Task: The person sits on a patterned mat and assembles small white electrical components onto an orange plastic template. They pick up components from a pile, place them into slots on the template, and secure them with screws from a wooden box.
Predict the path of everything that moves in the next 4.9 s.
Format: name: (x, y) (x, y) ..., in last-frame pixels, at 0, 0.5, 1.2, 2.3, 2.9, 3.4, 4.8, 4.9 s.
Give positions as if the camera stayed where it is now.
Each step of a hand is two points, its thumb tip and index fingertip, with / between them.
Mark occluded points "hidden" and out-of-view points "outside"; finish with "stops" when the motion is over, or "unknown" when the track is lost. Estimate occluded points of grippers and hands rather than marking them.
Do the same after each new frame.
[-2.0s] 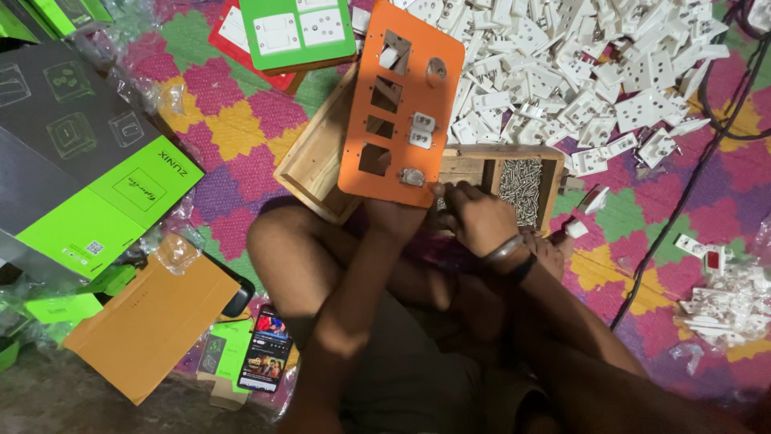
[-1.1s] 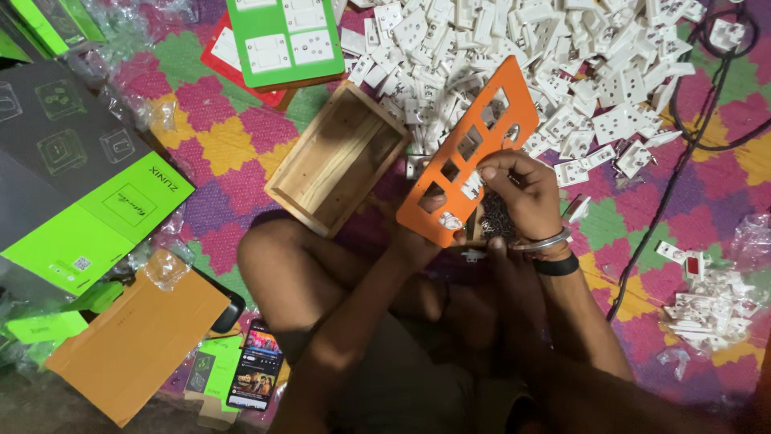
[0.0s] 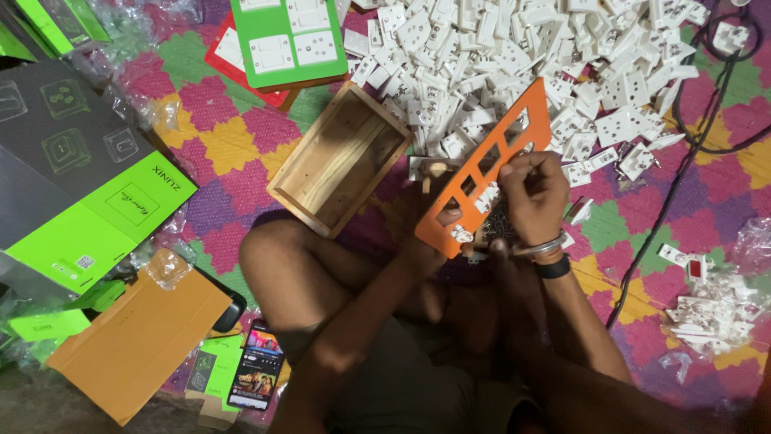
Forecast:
orange plastic template plate: (485, 166) (426, 114) (435, 127) (471, 158) (477, 160) (486, 161) (485, 171) (490, 164)
left hand: (454, 211)/(471, 189) (405, 174)/(420, 166) (410, 184)/(420, 173) (484, 182)/(507, 169) (444, 196)/(462, 183) (452, 207)/(466, 188) (430, 201)/(403, 137) (412, 185)/(386, 127)
right hand: (508, 166)/(516, 166) (467, 200)/(469, 196) (457, 208)/(460, 201) (488, 184)/(491, 175) (492, 179)/(504, 168) (489, 178)/(504, 176) (554, 201)/(552, 190) (562, 202)/(562, 194)

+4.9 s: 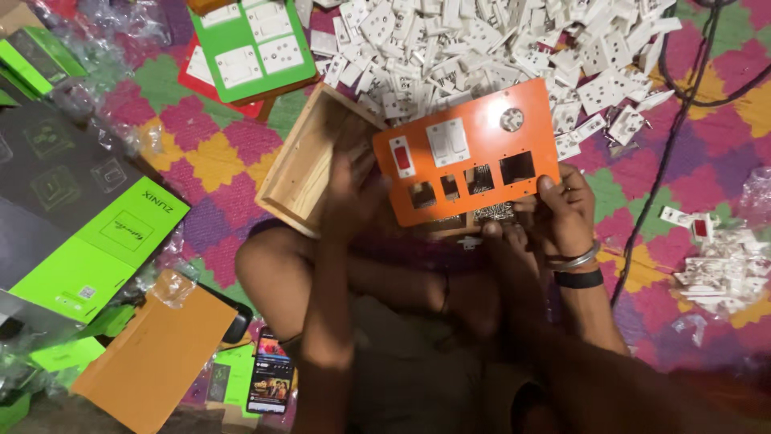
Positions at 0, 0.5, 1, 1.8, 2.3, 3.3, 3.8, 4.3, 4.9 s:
orange plastic template plate: (466, 152) (436, 161) (427, 165) (446, 151) (449, 159) (426, 149) (444, 157) (447, 161) (455, 162)
white square socket: hidden hidden hidden (436, 202) (421, 205) (408, 196) (423, 203) (427, 205) (432, 206)
left hand: (389, 181)/(357, 129) (343, 154)/(382, 136) (334, 162)/(375, 145) (363, 166)/(405, 146) (365, 170)/(403, 147) (347, 164)/(380, 144) (364, 169)/(395, 152) (369, 169)/(403, 152) (377, 171)/(414, 154)
right hand: (542, 180)/(540, 171) (518, 188)/(510, 179) (581, 147)/(582, 133) (451, 213)/(447, 179) (434, 210)/(432, 194) (484, 208)/(486, 207) (449, 229)/(442, 220) (452, 225)/(444, 216) (445, 223)/(447, 220)

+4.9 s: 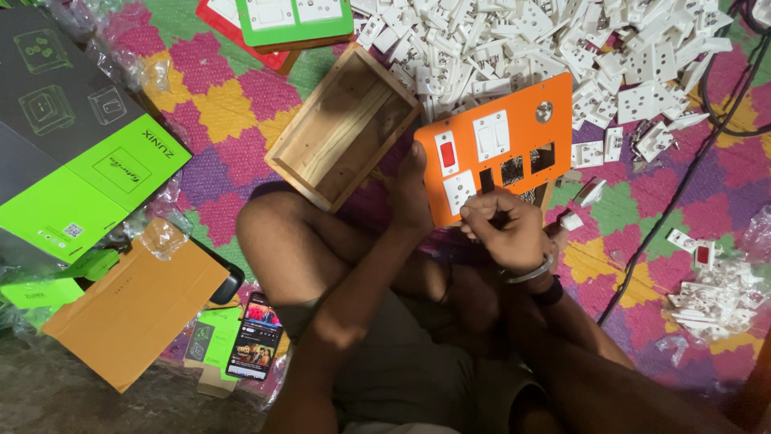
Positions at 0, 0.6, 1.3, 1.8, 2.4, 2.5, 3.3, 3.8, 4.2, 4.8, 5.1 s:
orange plastic template plate: (495, 148) (445, 108) (453, 121) (497, 155) (508, 162) (504, 160) (451, 116) (472, 127) (477, 133) (529, 130) (566, 110)
white square socket: (460, 192) (416, 168) (427, 171) (462, 198) (466, 208) (463, 205) (422, 168) (438, 175) (442, 178) (480, 174) (498, 160)
left hand: (411, 144)/(450, 133) (345, 135)/(383, 111) (363, 132)/(399, 112) (416, 150)/(450, 135) (428, 155)/(464, 136) (427, 155)/(463, 137) (354, 129)/(390, 105) (378, 132)/(416, 117) (385, 135)/(416, 119) (476, 232)/(480, 185) (482, 185)/(500, 170)
right hand: (467, 212)/(469, 208) (500, 192)/(507, 188) (515, 185)/(520, 187) (482, 206)/(475, 197) (471, 195)/(476, 193) (470, 190)/(484, 194) (493, 190)/(498, 185) (512, 195)/(517, 188) (511, 198)/(511, 193) (562, 166)/(549, 171) (592, 133)/(579, 135)

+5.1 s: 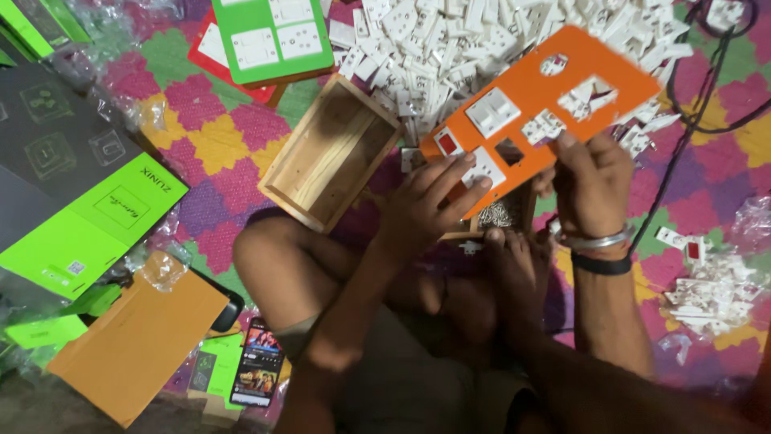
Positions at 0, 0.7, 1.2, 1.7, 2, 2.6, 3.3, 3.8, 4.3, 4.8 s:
orange plastic template plate: (540, 118) (388, 78) (427, 81) (490, 108) (491, 109) (490, 105) (489, 110) (484, 106) (428, 80) (439, 87)
white square socket: (482, 170) (362, 115) (392, 127) (448, 158) (451, 159) (448, 158) (448, 160) (445, 158) (391, 129) (404, 137)
left hand: (469, 195)/(483, 179) (357, 145)/(346, 125) (382, 153)/(382, 135) (439, 182)/(439, 162) (442, 184)/(439, 157) (438, 182)/(434, 160) (437, 183)/(436, 165) (434, 181)/(432, 160) (381, 159)/(383, 142) (393, 163)/(393, 144)
right hand: (567, 138)/(555, 141) (437, 212)/(433, 188) (443, 212)/(442, 208) (476, 171)/(473, 170) (472, 172)/(469, 170) (466, 174)/(469, 170) (451, 189)/(474, 164) (450, 190)/(462, 172) (446, 214)/(449, 213) (439, 218)/(442, 212)

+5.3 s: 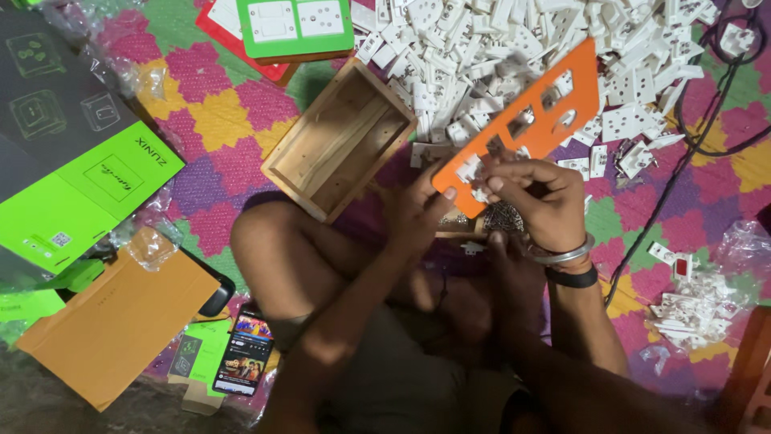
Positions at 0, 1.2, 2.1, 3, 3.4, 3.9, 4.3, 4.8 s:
orange plastic template plate: (518, 127) (541, 141) (551, 149) (471, 133) (416, 106) (453, 130) (459, 139) (491, 157)
white square socket: (470, 169) hidden hidden (418, 181) (374, 166) (412, 174) (418, 180) (451, 198)
narrow white switch: (598, 162) (598, 162) (598, 162) (598, 162) (598, 162) (610, 166) (566, 185) (485, 190)
left hand: (453, 191)/(454, 161) (471, 206)/(477, 174) (479, 215)/(486, 182) (369, 154)/(401, 140) (322, 138)/(352, 108) (363, 142)/(390, 123) (373, 148)/(398, 132) (409, 167)/(431, 148)
right hand: (495, 183)/(494, 172) (489, 187)/(497, 182) (512, 182)/(529, 179) (487, 190)/(483, 178) (615, 165)/(626, 160) (614, 169)/(622, 166) (575, 198)/(583, 159) (476, 202)/(497, 195)

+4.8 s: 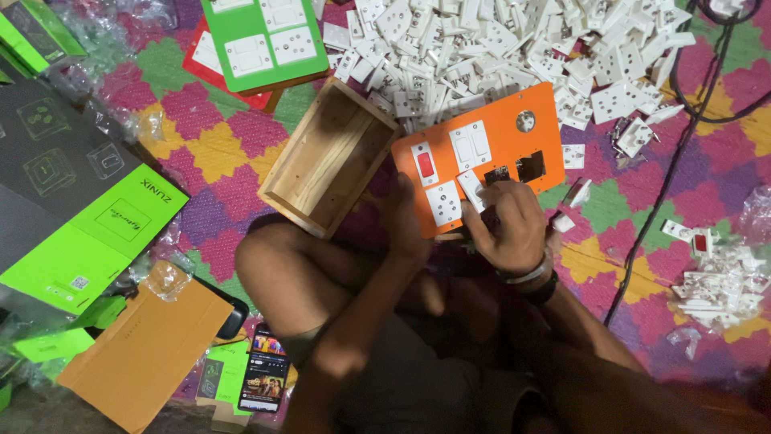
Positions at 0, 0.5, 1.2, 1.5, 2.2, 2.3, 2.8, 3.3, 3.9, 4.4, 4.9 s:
orange plastic template plate: (478, 157) (483, 155) (443, 133) (447, 137) (464, 147) (465, 144) (470, 147) (460, 138) (446, 146) (454, 152) (458, 155)
white square socket: (445, 203) (447, 201) (410, 182) (416, 183) (433, 192) (437, 188) (439, 188) (426, 180) (414, 180) (418, 182) (427, 188)
narrow white switch: (473, 190) (476, 189) (437, 169) (443, 171) (460, 179) (462, 176) (465, 175) (456, 168) (441, 170) (447, 173) (453, 176)
left hand: (398, 178)/(419, 157) (402, 178)/(420, 158) (362, 160)/(385, 140) (368, 163)/(396, 139) (389, 167)/(409, 153) (393, 168)/(408, 151) (395, 163)/(411, 144) (381, 160)/(393, 133) (374, 157)/(390, 133) (380, 165)/(391, 136) (371, 168)/(400, 150)
right hand: (467, 203)/(485, 193) (471, 204)/(484, 196) (488, 208)/(487, 192) (502, 199)/(504, 195) (474, 202)/(466, 196) (477, 198)/(471, 191) (476, 197)/(477, 195) (498, 200)/(505, 199) (487, 205)/(487, 191) (500, 201)/(496, 204) (505, 210)/(505, 200)

